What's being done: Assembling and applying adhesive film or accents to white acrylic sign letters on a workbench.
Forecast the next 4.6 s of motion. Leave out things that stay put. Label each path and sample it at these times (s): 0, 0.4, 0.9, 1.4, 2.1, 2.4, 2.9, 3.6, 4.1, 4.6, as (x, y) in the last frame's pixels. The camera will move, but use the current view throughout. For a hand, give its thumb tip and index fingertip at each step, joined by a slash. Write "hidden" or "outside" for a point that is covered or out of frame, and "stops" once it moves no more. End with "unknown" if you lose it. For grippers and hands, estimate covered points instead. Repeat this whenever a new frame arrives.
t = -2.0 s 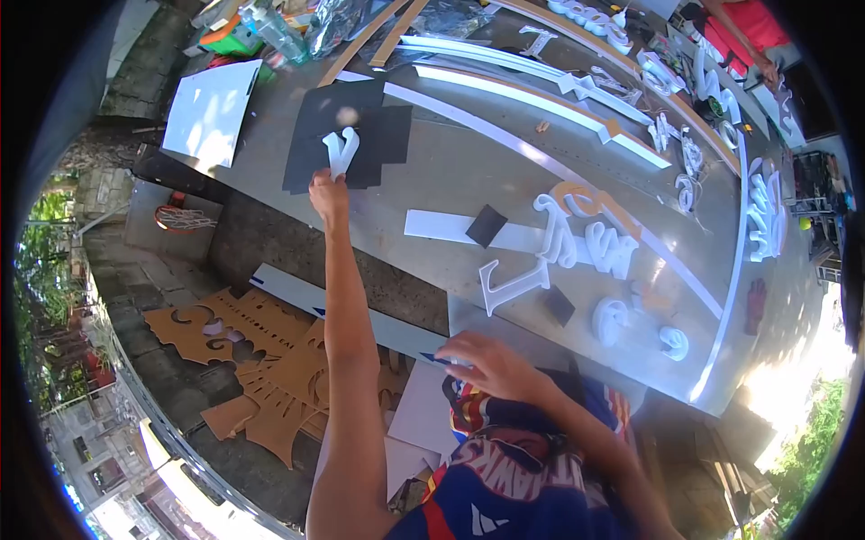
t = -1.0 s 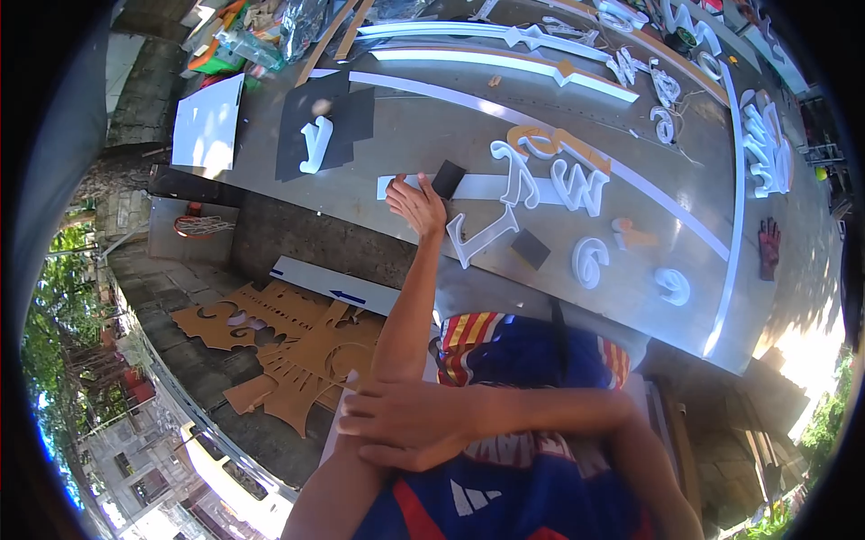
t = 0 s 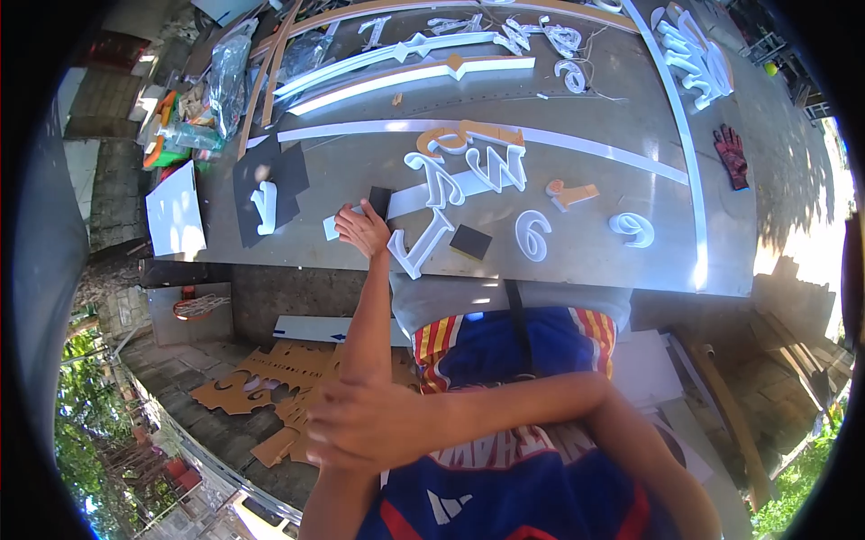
white acrylic letter L: (422, 247) (422, 247) (422, 247) (432, 240) (467, 236) (509, 234) (545, 244) (559, 258) (558, 266) (555, 274)
left hand: (362, 197)/(349, 204) (360, 195)/(346, 205) (358, 194)/(344, 204) (430, 250)/(423, 235) (433, 261)/(508, 212) (497, 270)/(519, 204) (536, 294)/(545, 220) (552, 285)/(553, 229) (549, 297)/(553, 229) (547, 307)/(546, 230)
right hand: (325, 456)/(325, 433) (343, 482)/(336, 462) (347, 395)/(340, 369) (527, 282)/(523, 272) (498, 220)/(503, 158) (535, 253)/(547, 209) (575, 314)/(597, 261) (592, 287)/(617, 240) (586, 295)/(618, 243) (590, 292)/(618, 258)

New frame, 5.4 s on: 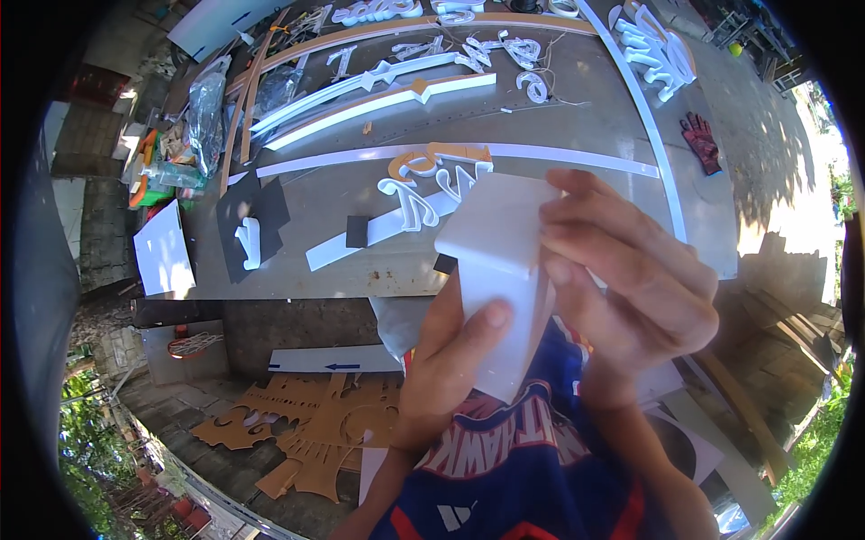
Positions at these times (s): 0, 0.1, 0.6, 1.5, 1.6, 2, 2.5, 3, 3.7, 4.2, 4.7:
white acrylic letter L: (497, 270) (491, 271) (490, 258) (499, 261) (498, 262) (486, 260) (498, 268) (441, 279) (458, 268) (431, 292) (424, 293)
brown backing paper: hidden hidden hidden hidden hidden hidden hidden (482, 295) (491, 300) (498, 305) (501, 294)
left hand: (506, 307)/(513, 246) (497, 304)/(506, 241) (498, 282)/(474, 219) (508, 287)/(488, 234) (508, 289)/(491, 234) (494, 285)/(478, 224) (503, 296)/(484, 243) (410, 312)/(459, 254) (474, 317)/(457, 252) (466, 318)/(462, 252) (443, 316)/(458, 252)
right hand: (548, 254)/(562, 228) (543, 258)/(556, 232) (550, 260)/(570, 232) (540, 251)/(570, 240) (540, 251)/(569, 240) (541, 263)/(561, 240) (540, 259)/(567, 251) (591, 258)/(596, 250) (491, 305)/(523, 260) (516, 330)/(531, 296) (533, 331)/(540, 304)

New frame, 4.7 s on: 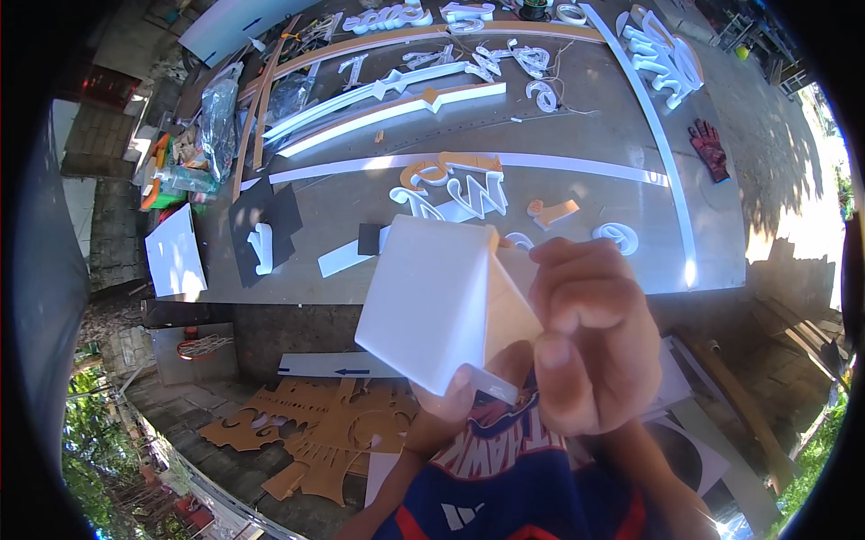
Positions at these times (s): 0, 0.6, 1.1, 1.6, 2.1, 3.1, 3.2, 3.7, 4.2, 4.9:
white acrylic letter L: (432, 305) (396, 293) (364, 280) (368, 274) (364, 270) (386, 277) (387, 281) (394, 285) (400, 281) (409, 292)
brown backing paper: (508, 308) (495, 311) (455, 312) (471, 316) (498, 324) (556, 347) (587, 339) (614, 300) (530, 285) (590, 290)
left hand: (451, 329)/(466, 264) (370, 336)/(448, 281) (303, 312)/(358, 234) (319, 343)/(381, 223) (317, 283)/(374, 235) (338, 276)/(406, 271) (352, 287)/(410, 277) (362, 302)/(414, 292) (343, 291)/(404, 285) (370, 300)/(412, 301)
right hand: (538, 346)/(546, 318) (525, 341)/(541, 328) (555, 343)/(567, 328) (442, 357)/(451, 336) (510, 360)/(500, 343) (561, 318)/(576, 330) (588, 308)/(602, 316) (640, 267)/(639, 250) (485, 358)/(586, 297) (551, 278)/(627, 273)

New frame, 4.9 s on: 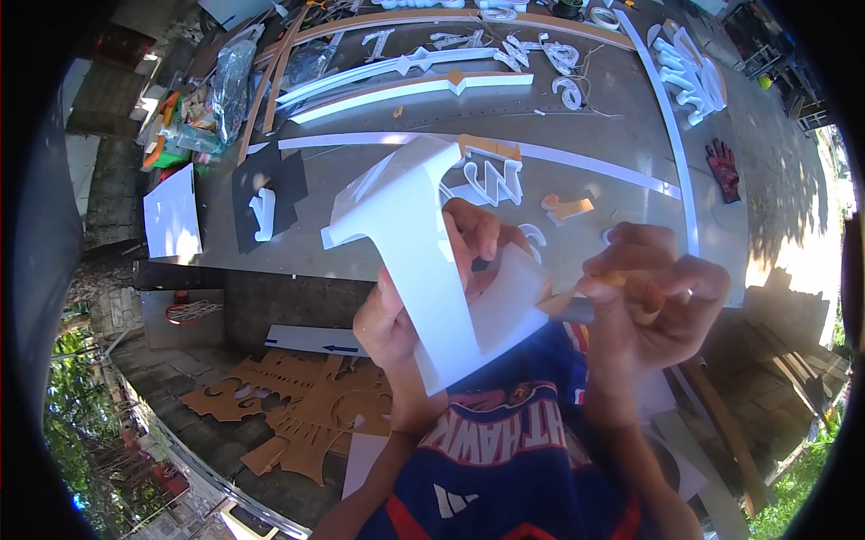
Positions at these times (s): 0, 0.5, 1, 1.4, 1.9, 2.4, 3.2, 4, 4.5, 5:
white acrylic letter L: (432, 270) (359, 223) (369, 230) (395, 227) (395, 223) (389, 230) stops
white script letter with orange backing: (432, 192) (432, 192) (432, 192) (432, 192) (432, 192) (432, 192) (432, 192) (439, 192) (443, 192) (404, 134)
brown backing paper: (608, 290) (698, 211) hidden hidden hidden hidden (398, 113) stops
left hand: (395, 273)/(437, 279) (336, 211)/(360, 203) (368, 218)/(371, 223) (398, 223)/(391, 214) (395, 218)/(383, 211) (488, 258)/(481, 233) (451, 193)/(411, 174) (418, 197)/(415, 178) (449, 189)/(440, 170) (451, 188)/(469, 136)
right hand: (591, 271)/(663, 276) (709, 214)/(693, 192) (604, 268)/(605, 289) (559, 249)/(546, 248) (557, 268)/(560, 244) (499, 200)/(464, 212) (570, 286)/(562, 286) (521, 268)/(517, 268) (560, 217)/(554, 216) (521, 263)/(519, 231)

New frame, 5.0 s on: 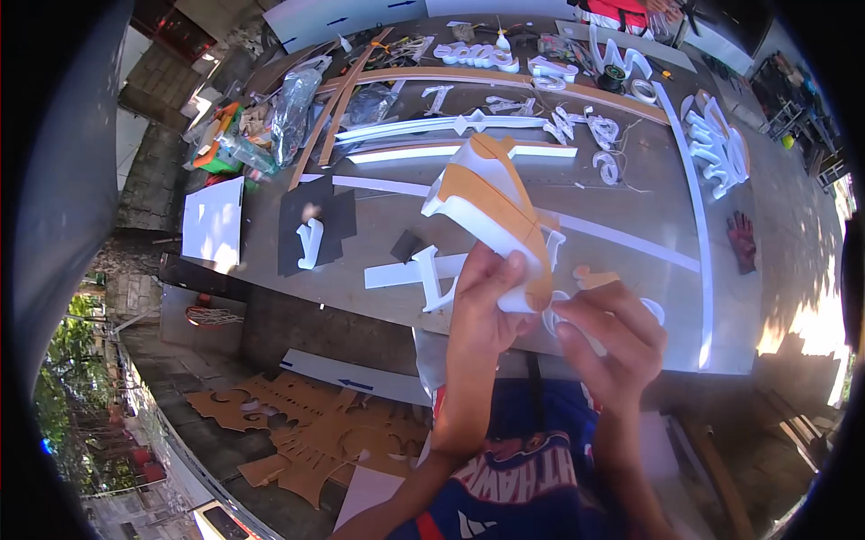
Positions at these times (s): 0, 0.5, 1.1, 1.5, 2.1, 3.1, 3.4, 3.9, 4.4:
white script letter with orange backing: (493, 216) (536, 248) (562, 263) (593, 287) (600, 315) (595, 326) (596, 328) (603, 328) (604, 329)
left hand: (512, 259)/(528, 214) (548, 303)/(541, 243) (579, 324)/(567, 265) (594, 345)/(586, 271) (603, 368)/(568, 247) (598, 376)/(564, 255) (598, 376)/(564, 255) (601, 378)/(568, 253) (602, 376)/(571, 254)
right hand: (561, 326)/(564, 300) (576, 361)/(585, 333) (605, 348)/(635, 309) (625, 286)/(617, 257) (638, 305)/(633, 258) (641, 310)/(639, 273) (635, 323)/(641, 286) (640, 316)/(648, 277) (647, 311)/(646, 275)

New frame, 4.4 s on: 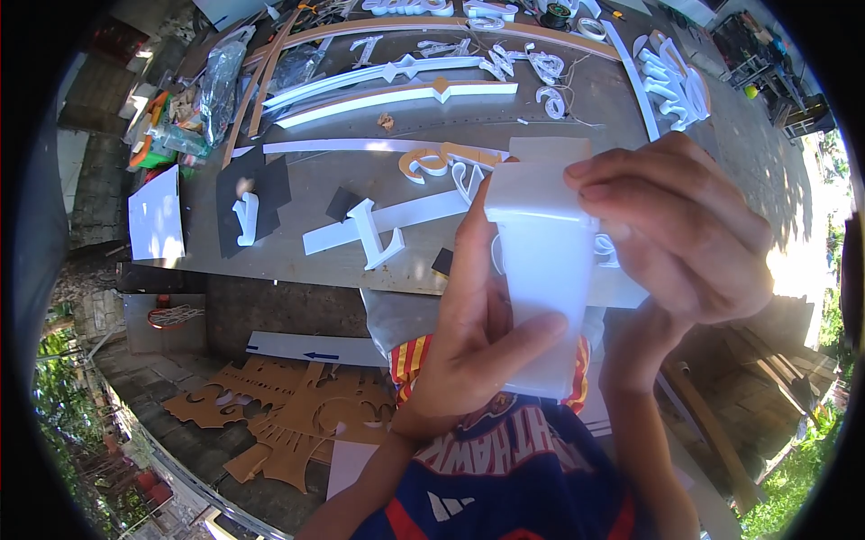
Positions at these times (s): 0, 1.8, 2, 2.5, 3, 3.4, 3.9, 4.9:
white script letter with orange backing: (543, 259) (534, 259) (536, 259) (540, 260) (543, 255) (532, 255) (535, 259) (502, 246)
left hand: (558, 323)/(504, 177) (552, 319)/(500, 182) (547, 321)/(500, 186) (557, 322)/(506, 186) (559, 310)/(500, 175) (546, 316)/(491, 186) (547, 322)/(501, 188) (528, 304)/(455, 175)
right hand: (606, 234)/(600, 182) (595, 238)/(592, 187) (590, 260)/(588, 190) (561, 354)/(587, 185) (597, 229)/(590, 169) (587, 312)/(585, 177) (584, 327)/(597, 195) (556, 221)/(581, 191)

